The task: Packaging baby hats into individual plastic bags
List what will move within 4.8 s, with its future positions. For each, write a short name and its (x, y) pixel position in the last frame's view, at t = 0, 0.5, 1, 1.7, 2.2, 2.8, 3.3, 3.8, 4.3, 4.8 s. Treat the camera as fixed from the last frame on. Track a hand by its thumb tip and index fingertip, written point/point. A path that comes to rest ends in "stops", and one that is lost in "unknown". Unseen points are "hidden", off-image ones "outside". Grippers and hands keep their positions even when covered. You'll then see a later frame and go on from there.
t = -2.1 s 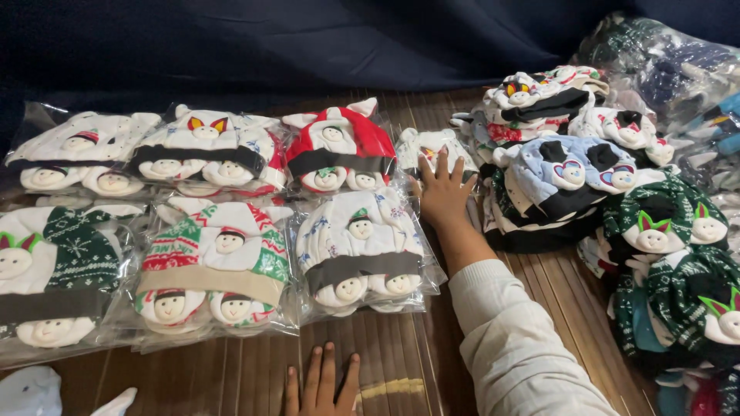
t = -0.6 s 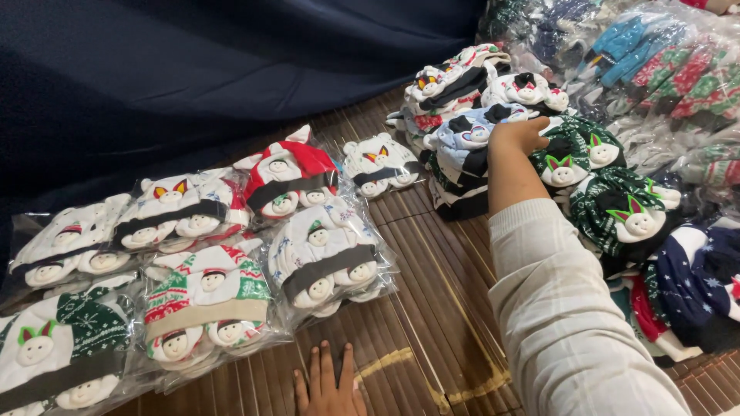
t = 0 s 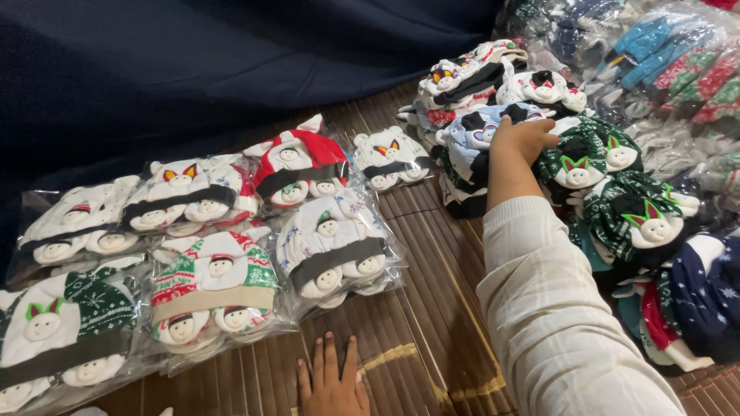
light blue baby hat with mouse face: (472, 148) (464, 147) (454, 151) (425, 231) (393, 376) (398, 399) (392, 398) (392, 398) (389, 394) (385, 396)
light blue baby bootie: (478, 128) (465, 132) (459, 138) (450, 206) (395, 381) (377, 400) (361, 389) outside stops
light blue baby bootie: (523, 116) (495, 117) (494, 136) (494, 191) (445, 392) (441, 414) (447, 369) (443, 385) (467, 381) outside
left hand: (360, 383)/(352, 341) (363, 382)/(351, 341) (360, 384)/(349, 342) (356, 379)/(347, 343) (356, 385)/(348, 348) (369, 401)/(343, 375) outside/(356, 395) outside outside/(393, 396) outside/(373, 407)
right hand: (509, 118)/(543, 125) (508, 122)/(513, 99) (470, 135)/(509, 113) (466, 196)/(486, 185) (422, 379)/(429, 368) (448, 394)/(445, 384) (456, 364)/(464, 330) (456, 379)/(448, 352) (478, 362)/(468, 345) (433, 405)/(428, 393)

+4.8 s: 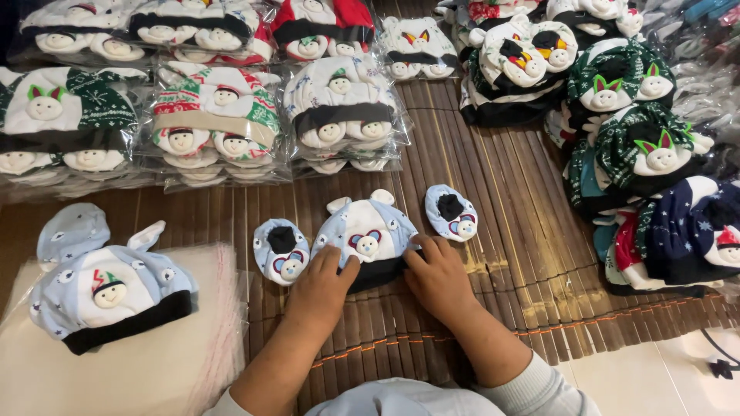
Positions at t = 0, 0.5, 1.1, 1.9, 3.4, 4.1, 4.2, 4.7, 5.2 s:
light blue baby hat with mouse face: (368, 240) (377, 260) (371, 209) (368, 242) (369, 241) (367, 237) (360, 231) (364, 231) (366, 227)
light blue baby bootie: (451, 213) (451, 213) (451, 213) (451, 213) (469, 209) (446, 220) (395, 254) (400, 255) (412, 249)
left hand: (341, 269)/(354, 256) (326, 290)/(334, 264) (290, 235)/(308, 203) (354, 264)/(365, 237) (362, 283)/(375, 245) (369, 241)/(372, 223) (364, 241)/(370, 224) (380, 245)/(384, 219) (385, 253)/(392, 231)
right hand: (409, 267)/(407, 254) (438, 259)/(435, 245) (463, 217)/(429, 187) (401, 273)/(372, 254) (486, 232)/(483, 207) (447, 252)/(455, 227) (403, 284)/(388, 274) (389, 274)/(381, 260) (397, 259)/(395, 251)

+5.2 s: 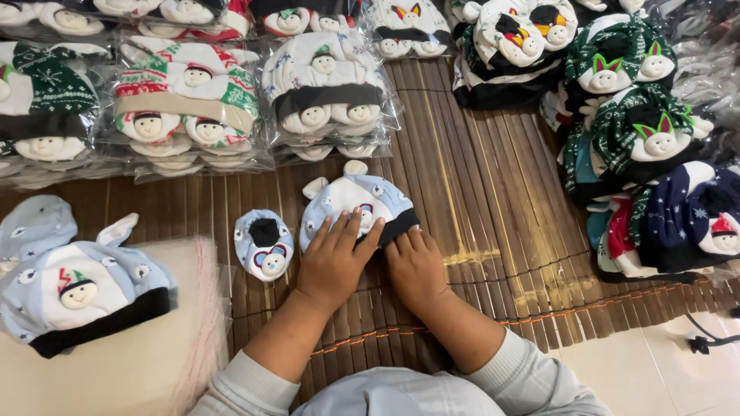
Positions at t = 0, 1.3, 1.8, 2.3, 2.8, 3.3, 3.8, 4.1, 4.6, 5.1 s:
light blue baby bootie: (264, 244) (243, 253) (248, 228) (367, 190) (367, 212) (369, 208) (317, 249) (330, 242) (331, 256) hidden
light blue baby bootie: (405, 236) (387, 249) stops
left hand: (378, 240)/(385, 217) (334, 230)/(302, 205) (360, 249)/(360, 224) (342, 258)/(357, 223) (331, 255)/(336, 215) (325, 248)/(325, 252) (317, 242)/(312, 243) (310, 233)/(306, 229) (313, 236)/(316, 229) (309, 246)/(321, 237)
right hand: (390, 245)/(387, 237) (287, 269)/(274, 242) (270, 250)/(244, 231) (397, 220)/(379, 188) (384, 242)/(377, 205) (384, 237)/(370, 211) (336, 278)/(320, 261) (335, 267)/(318, 247) (333, 272)/(328, 257) (324, 273)/(335, 272)

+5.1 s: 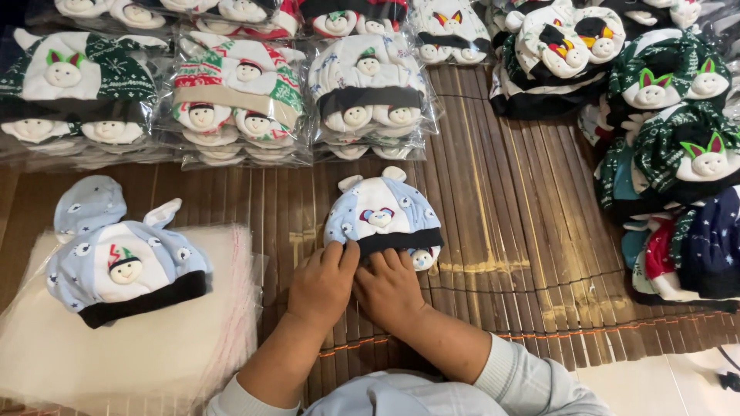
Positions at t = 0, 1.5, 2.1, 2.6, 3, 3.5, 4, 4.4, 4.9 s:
light blue baby hat with mouse face: (383, 215) (382, 219) (381, 219) (384, 220) (387, 218) (399, 221) stops
light blue baby hat with snowman face: (127, 272) (127, 272) (127, 272) (127, 272) (127, 272) (127, 272) (127, 272) (127, 272) (140, 280)
clear plastic bag: hidden hidden hidden hidden hidden (137, 336) (133, 339) (147, 355) (158, 344)
left hand: (342, 247)/(355, 239) (333, 261)/(322, 228) (320, 253)/(324, 232) (336, 261)/(350, 243) (337, 277)/(344, 249) (201, 340)/(156, 335) (223, 337)/(217, 307) (256, 332)/(251, 309) (210, 316)/(184, 277)
right hand: (353, 275)/(364, 274) (436, 258)/(431, 225) (446, 249)/(442, 235) (447, 244)/(437, 235) (450, 242)/(439, 232) (463, 232)/(454, 218) (355, 276)/(335, 247) (276, 313)/(237, 296) (285, 303)/(254, 291)

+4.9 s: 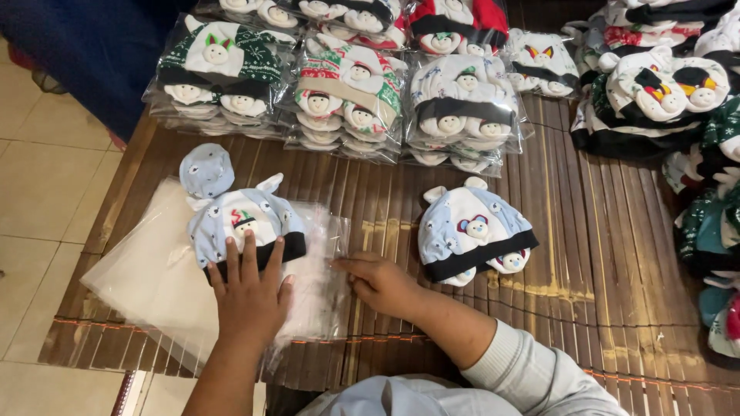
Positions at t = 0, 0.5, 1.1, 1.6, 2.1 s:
light blue baby hat with snowman face: (245, 233) (232, 219) stops
clear plastic bag: (254, 289) (288, 280) (353, 250) (348, 249) (333, 257)
left hand: (290, 280)/(277, 240) (263, 263)/(258, 228) (258, 259)/(256, 226) (277, 284)/(269, 281) (239, 277)/(229, 281)
right hand: (359, 282)/(335, 264) (370, 249)/(355, 260) (445, 220)/(435, 218) (427, 238)/(428, 225) (435, 240)/(434, 227)

